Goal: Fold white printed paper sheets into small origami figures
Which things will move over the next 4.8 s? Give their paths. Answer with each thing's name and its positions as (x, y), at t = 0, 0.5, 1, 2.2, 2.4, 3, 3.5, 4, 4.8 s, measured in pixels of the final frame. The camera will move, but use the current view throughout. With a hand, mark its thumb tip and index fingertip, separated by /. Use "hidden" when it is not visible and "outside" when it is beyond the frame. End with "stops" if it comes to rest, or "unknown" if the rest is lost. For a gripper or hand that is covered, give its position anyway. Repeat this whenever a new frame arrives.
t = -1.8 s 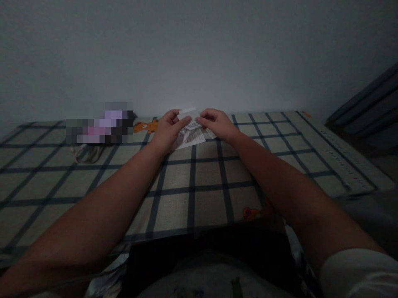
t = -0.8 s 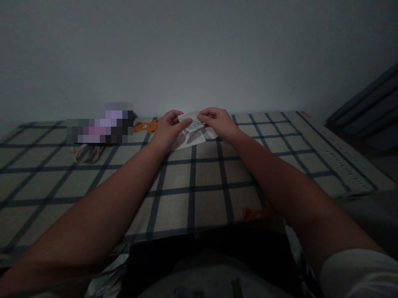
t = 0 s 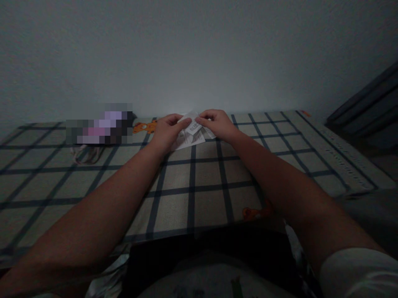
left hand: (191, 121)/(189, 123) (193, 123)/(192, 123) (192, 123)/(189, 124) (194, 126)/(187, 118) (193, 125)/(187, 117) (193, 124)/(189, 117) (192, 124)/(189, 113) (192, 124)/(189, 114) (190, 121)/(185, 111)
right hand: (195, 119)/(197, 123) (194, 123)/(197, 124) (197, 118)/(200, 122) (196, 128)/(195, 121) (193, 125)/(195, 123) stops

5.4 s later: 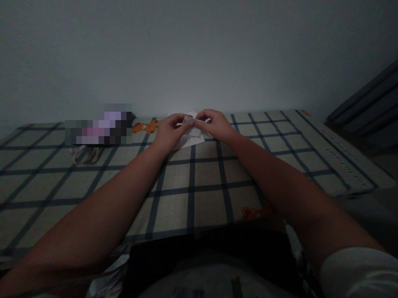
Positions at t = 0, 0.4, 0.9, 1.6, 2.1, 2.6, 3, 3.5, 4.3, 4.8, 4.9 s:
left hand: (194, 124)/(190, 119) (191, 121)/(189, 121) (189, 119)/(186, 122) (192, 121)/(191, 121) (191, 120)/(191, 122) (193, 121)/(192, 127) (192, 121)/(191, 126) (194, 125)/(191, 128) (193, 121)/(191, 127) (191, 120)/(193, 120) (194, 123)/(193, 121)
right hand: (192, 124)/(195, 122) (195, 120)/(195, 121) (195, 117)/(194, 117) (196, 118)/(196, 120) (197, 117)/(200, 122) (195, 122)/(198, 125) (199, 115)/(201, 123) (199, 110)/(202, 120) (195, 122)/(200, 124) (200, 115)/(201, 122) (199, 116)/(201, 122)

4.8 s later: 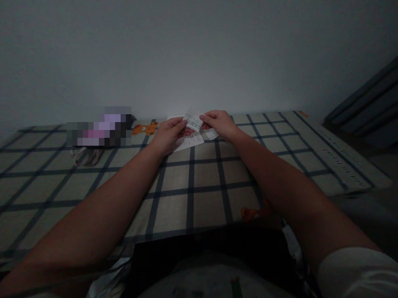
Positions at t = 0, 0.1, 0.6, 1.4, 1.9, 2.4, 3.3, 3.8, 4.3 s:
left hand: (190, 121)/(192, 122) (193, 124)/(192, 123) (192, 124)/(191, 125) (192, 125)/(192, 123) (191, 124)/(190, 123) (188, 121)/(190, 123) (193, 126)/(193, 131) (190, 126)/(190, 133) (192, 127)/(192, 128)
right hand: (199, 116)/(200, 123) (198, 117)/(200, 123) (196, 124)/(201, 124) (198, 125)/(192, 109) (199, 126)/(194, 117) (203, 126)/(195, 128) (200, 130)/(193, 130) (199, 134)/(193, 133) (199, 134)/(192, 132)

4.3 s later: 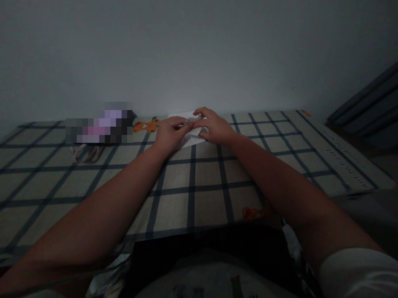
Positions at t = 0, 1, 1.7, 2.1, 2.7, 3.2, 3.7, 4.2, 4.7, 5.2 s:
left hand: (193, 125)/(193, 126) (188, 118)/(188, 119) (186, 127)/(184, 119) (184, 126)/(182, 114) unknown
right hand: (200, 132)/(193, 130) (199, 113)/(197, 109) (201, 131)/(187, 114) (196, 134)/(184, 115) (197, 128)/(188, 117) (202, 123)/(191, 114) (202, 124)/(195, 114) (199, 126)/(191, 120) (196, 125)/(191, 118) (196, 129)/(190, 120)

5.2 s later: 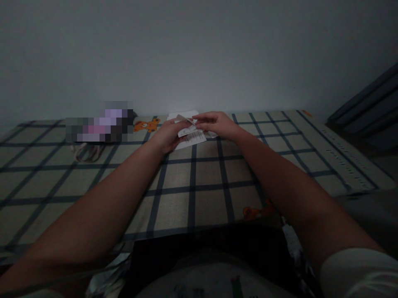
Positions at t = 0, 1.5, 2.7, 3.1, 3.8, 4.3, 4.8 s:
folded white printed paper: (187, 126) (190, 129) (191, 130) (194, 129) stops
left hand: (193, 125)/(193, 123) (196, 125)/(196, 121) (196, 127)/(196, 126) stops

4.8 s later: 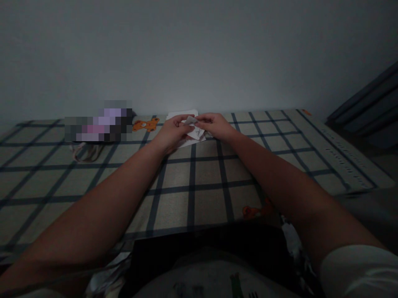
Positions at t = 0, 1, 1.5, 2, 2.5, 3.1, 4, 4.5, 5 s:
folded white printed paper: (193, 127) (194, 128) (191, 121) (191, 121) (190, 120) (189, 119) (196, 129) (195, 132) (193, 135)
left hand: (196, 130)/(195, 118) (196, 129)/(194, 115) (192, 120)/(185, 106) (192, 119)/(184, 105) (192, 122)/(184, 105) (191, 120)/(181, 105) (198, 127)/(198, 124) (195, 120)/(192, 125) unknown
right hand: (195, 125)/(192, 122) (195, 124)/(192, 118) (192, 124)/(197, 130) (192, 123)/(198, 129) (191, 125)/(197, 132) (191, 129)/(196, 134) (196, 120)/(195, 124) (194, 123)/(194, 127) (194, 125)/(195, 128)

